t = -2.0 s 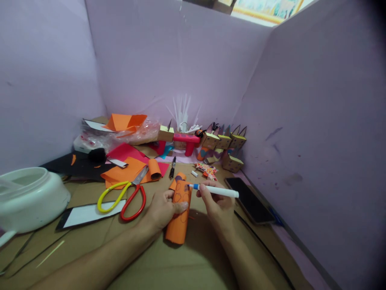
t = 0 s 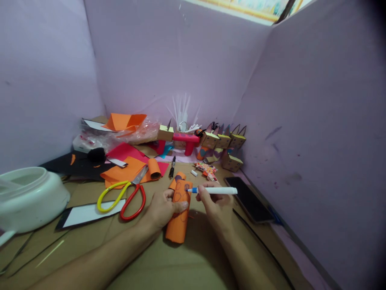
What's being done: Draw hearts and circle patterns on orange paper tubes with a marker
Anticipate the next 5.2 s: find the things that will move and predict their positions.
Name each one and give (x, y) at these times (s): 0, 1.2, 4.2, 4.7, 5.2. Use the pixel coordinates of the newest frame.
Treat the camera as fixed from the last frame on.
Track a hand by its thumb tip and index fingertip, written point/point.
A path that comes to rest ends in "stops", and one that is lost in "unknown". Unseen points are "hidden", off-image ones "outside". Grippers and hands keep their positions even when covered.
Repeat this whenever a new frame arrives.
orange paper tube with drawn circles: (179, 213) (179, 213) (180, 203) (187, 192) (183, 196)
white marker with blue collar: (213, 190) (213, 191) (224, 188) (200, 185) (199, 183)
right hand: (199, 186)/(199, 191) (199, 186)/(197, 190) (214, 179)/(208, 174) (194, 192)/(188, 180) (190, 187)/(189, 177)

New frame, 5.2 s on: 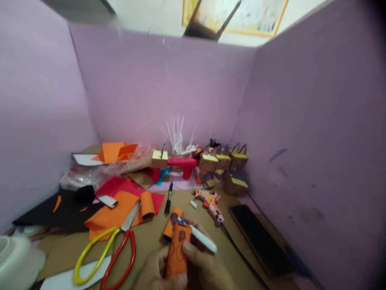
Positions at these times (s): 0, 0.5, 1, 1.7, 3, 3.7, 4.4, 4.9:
orange paper tube with drawn circles: (178, 256) (175, 263) (176, 264) (175, 269) stops
white marker with blue collar: (198, 234) (212, 226) (222, 242) (217, 242) stops
left hand: (187, 273)/(187, 248) (186, 260)/(185, 251) (191, 257)/(185, 252) (189, 266)/(186, 252) (189, 268)/(186, 256) stops
right hand: (185, 245)/(186, 223) (205, 223)/(201, 214) (207, 234)/(206, 234) (206, 231)/(203, 237) (201, 236)/(198, 246) (204, 234)/(201, 241) (202, 233)/(199, 239) (203, 236)/(201, 243)

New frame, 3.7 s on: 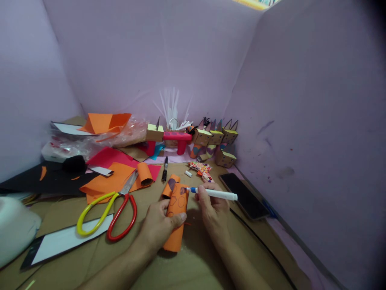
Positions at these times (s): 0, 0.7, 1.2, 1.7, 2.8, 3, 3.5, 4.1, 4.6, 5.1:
white marker with blue collar: (213, 193) (212, 193) (213, 195) (211, 196) (206, 202) (206, 200) (215, 199) (211, 206) (205, 205) (206, 204)
right hand: (201, 188)/(198, 195) (199, 188)/(196, 194) (200, 190)/(198, 197) (199, 191)/(197, 198) (192, 199)/(190, 206) (193, 197)/(190, 202) (200, 196)/(199, 194) (202, 201)/(200, 197) (196, 202)/(195, 200) (197, 202)/(196, 200)

